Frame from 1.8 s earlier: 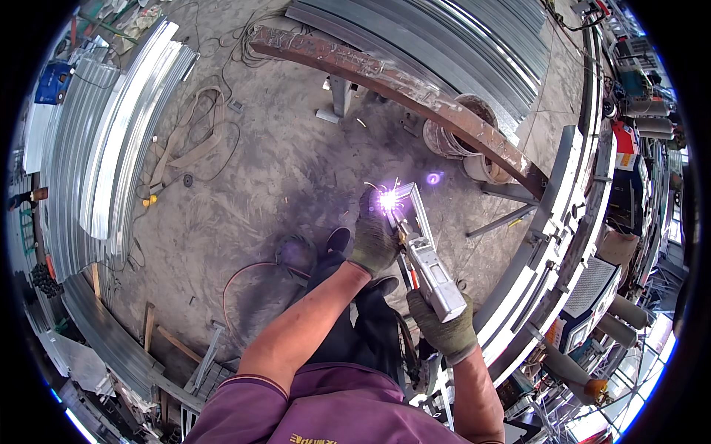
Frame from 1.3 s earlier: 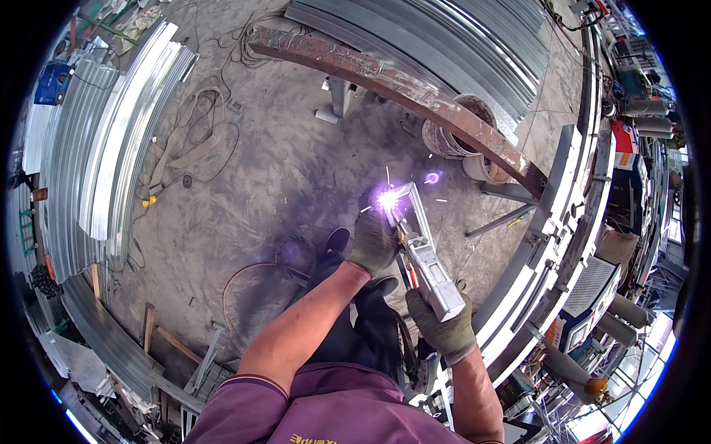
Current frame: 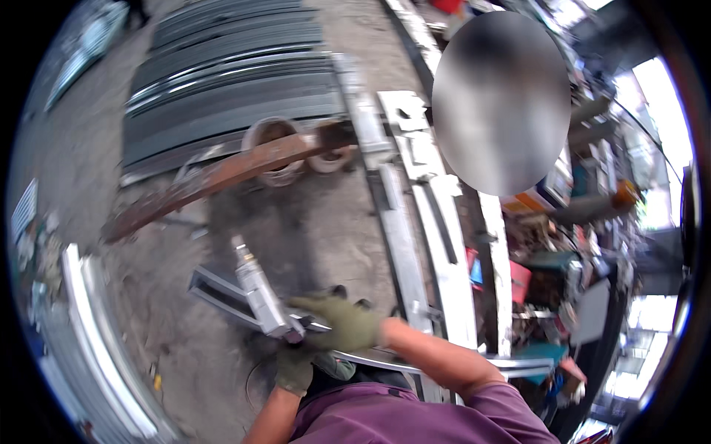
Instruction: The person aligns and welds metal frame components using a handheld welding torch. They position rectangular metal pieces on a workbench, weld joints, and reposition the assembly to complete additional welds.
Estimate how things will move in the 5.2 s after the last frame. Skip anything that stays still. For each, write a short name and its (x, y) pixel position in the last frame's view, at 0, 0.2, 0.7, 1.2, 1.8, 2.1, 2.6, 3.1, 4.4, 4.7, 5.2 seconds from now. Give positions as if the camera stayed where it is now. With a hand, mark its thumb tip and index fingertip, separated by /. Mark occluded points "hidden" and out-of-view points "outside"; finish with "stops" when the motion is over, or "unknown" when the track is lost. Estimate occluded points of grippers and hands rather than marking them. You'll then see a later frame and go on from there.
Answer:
silver handheld welding torch: (260, 293) (268, 294) (333, 313) (348, 298) (343, 301) (340, 301) (341, 304) (256, 280) (248, 274) (271, 285) (276, 290)
metal-handled claw hammer: (439, 216) (435, 215) (475, 186) (202, 233) (161, 242) (184, 255) (173, 251) (257, 222) (324, 313) (343, 320) (336, 324)
left hand: (320, 334)/(317, 322) (301, 335)/(292, 333) (303, 336)/(296, 307) (314, 329)/(308, 308) (323, 331)/(314, 309) (325, 327)/(315, 312) (326, 333)/(317, 314) (285, 327)/(277, 308) (271, 310)/(251, 292) (290, 309)/(280, 298) (294, 314)/(284, 310)
right hand: (307, 339)/(292, 295) (427, 240)/(439, 232) (475, 200)/(478, 203) (228, 231)/(221, 214) (172, 232)/(178, 221) (198, 245)/(201, 228) (192, 248)/(197, 232) (264, 225)/(268, 228) (334, 332)/(342, 332) (348, 340)/(355, 333) (343, 345)/(348, 338)

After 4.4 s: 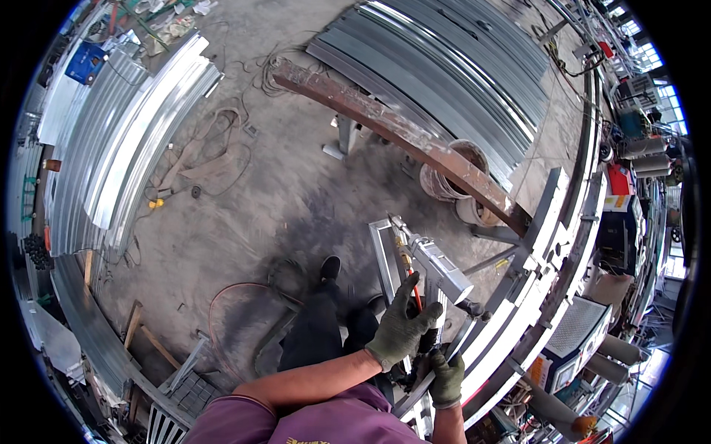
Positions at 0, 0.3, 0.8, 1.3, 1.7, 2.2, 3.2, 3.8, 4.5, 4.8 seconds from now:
silver handheld welding torch: (438, 266) (438, 287) (433, 291) (434, 291) (435, 292) (435, 292) (435, 294) (435, 294) (435, 297) (445, 309)
metal-handled claw hammer: (458, 339) (457, 352) (451, 352) (452, 352) (453, 352) (453, 352) (454, 352) (454, 351) (456, 353) (537, 316)
left hand: (438, 310)/(416, 276) (442, 318)/(428, 298) (437, 322)/(418, 309) (439, 320)/(419, 306) (439, 320)/(421, 307) (439, 320)/(423, 308) (437, 320)/(422, 307) (435, 321)/(422, 307) (442, 329)/(417, 310) (444, 341)/(430, 308)
right hand: (432, 352)/(434, 355) (431, 364)/(433, 361) (424, 365)/(427, 361) (425, 365)/(428, 364) (426, 364)/(429, 365) (427, 365)/(429, 362) (425, 364)/(428, 360) (427, 366)/(429, 363) (427, 367)/(429, 364) (503, 336)/(503, 330)

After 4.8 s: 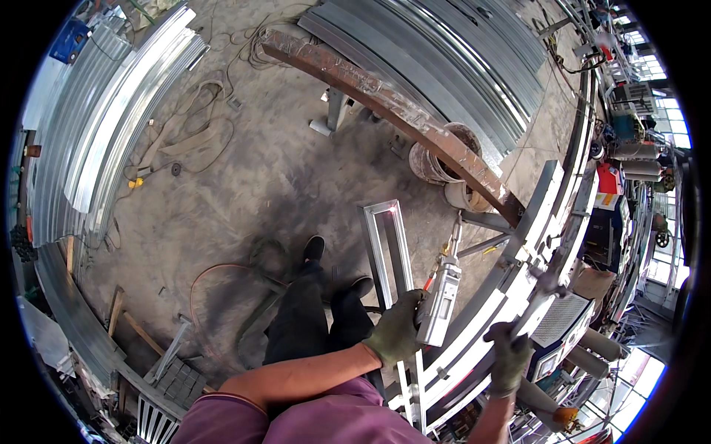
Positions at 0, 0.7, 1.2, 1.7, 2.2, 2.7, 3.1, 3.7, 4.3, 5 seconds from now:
silver handheld welding torch: (441, 300) (454, 310) (452, 307) (452, 312) (459, 311) (462, 312) (461, 313) (460, 318) (426, 355) (432, 359)
metal-handled claw hammer: (533, 311) (423, 140) (424, 145) (404, 189) (399, 219) (402, 121) (406, 165) (400, 210) (439, 198) (452, 208)
left hand: (440, 333)/(425, 299) (429, 329)/(430, 302) (428, 330)/(431, 300) (431, 324)/(437, 301) (432, 323)/(438, 300) (434, 324)/(440, 303) (436, 325)/(441, 304) (434, 330)/(440, 308) (407, 353)/(420, 329) (407, 358)/(421, 334)
right hand: (499, 330)/(499, 323) (438, 155)/(450, 157) (436, 165)/(444, 162) (415, 195)/(423, 193) (406, 214)/(419, 212) (410, 155)/(416, 150) (410, 180)/(419, 176) (405, 201)/(419, 195) (461, 208)/(460, 208) (464, 219)/(459, 227)

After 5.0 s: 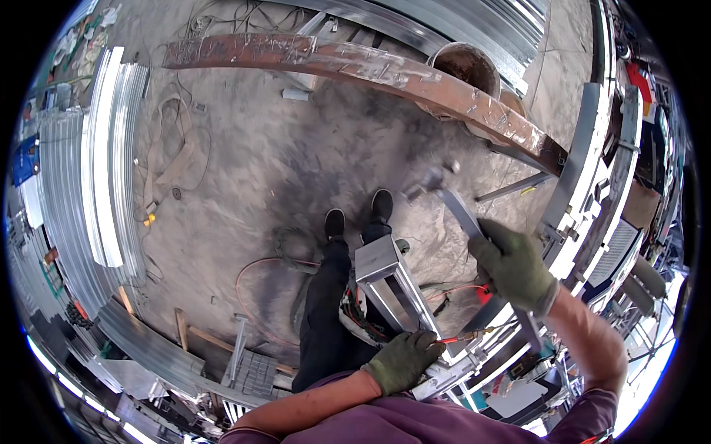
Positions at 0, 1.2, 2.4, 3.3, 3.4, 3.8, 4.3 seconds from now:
silver handheld welding torch: (450, 372) (439, 345) (457, 314) (461, 338) (449, 336) (418, 355) (412, 354)
metal-handled claw hammer: (459, 213) (546, 297) stops
left hand: (424, 371)/(440, 344) (418, 351)/(430, 329) (464, 348)/(460, 321) (414, 415)/(411, 400) (405, 416)/(403, 400) (386, 360)/(396, 322) (386, 357)/(388, 307)
right hand: (474, 239)/(471, 241) (522, 329)/(528, 309) (436, 365)/(460, 334) (433, 378)/(440, 360) (422, 368)/(428, 351) (397, 367)/(404, 352) (386, 367)/(392, 355)

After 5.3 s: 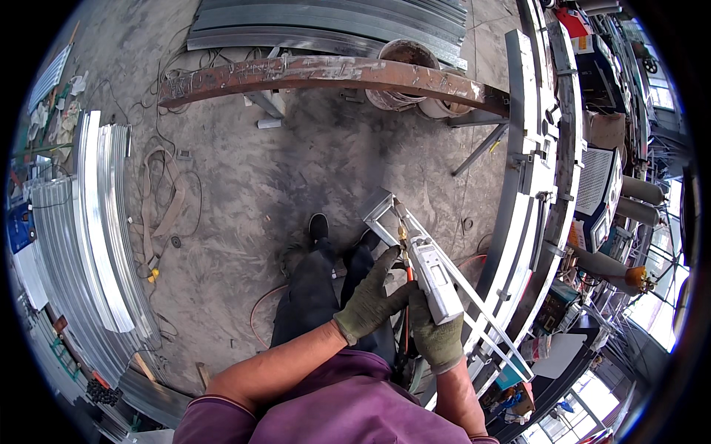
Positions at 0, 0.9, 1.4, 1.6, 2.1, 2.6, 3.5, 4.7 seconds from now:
silver handheld welding torch: (433, 277) (430, 277) (431, 277) (431, 277) (429, 280) (428, 283) (437, 298) (363, 315)
left hand: (413, 292)/(396, 247) (411, 290)/(398, 247) (411, 290)/(397, 248) (411, 290)/(397, 249) (411, 293)/(396, 252) (411, 297)/(395, 254) (417, 309)/(413, 270) (294, 338)/(289, 341)
right hand: (412, 295)/(415, 282) (410, 292)/(410, 283) (411, 291)/(410, 286) (411, 292)/(410, 287) (409, 298)/(407, 292) (406, 300)/(406, 293) (416, 316)/(419, 305) (340, 310)/(344, 306)

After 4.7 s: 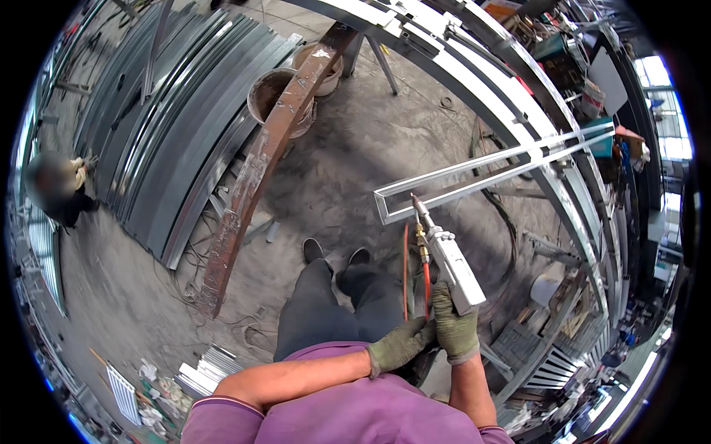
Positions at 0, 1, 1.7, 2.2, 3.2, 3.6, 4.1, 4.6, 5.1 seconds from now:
silver handheld welding torch: (453, 268) (411, 290) (408, 288) (408, 287) (406, 288) (405, 289) (403, 291) (402, 294) (387, 296)
left hand: (435, 328)/(439, 330) (381, 344)/(387, 349) (376, 339)/(384, 346) (374, 345)/(384, 344) (373, 341)/(381, 349) (371, 342)/(379, 350) (370, 344)/(378, 352) (367, 346)/(375, 354) (363, 349)/(373, 352)
right hand: (434, 287)/(435, 280) (389, 302)/(391, 301) (383, 300)/(387, 297) (380, 299)/(391, 290) (379, 300)/(390, 291) (378, 302)/(387, 294) (376, 303)/(386, 295) (374, 307)/(385, 298) (368, 307)/(377, 300)

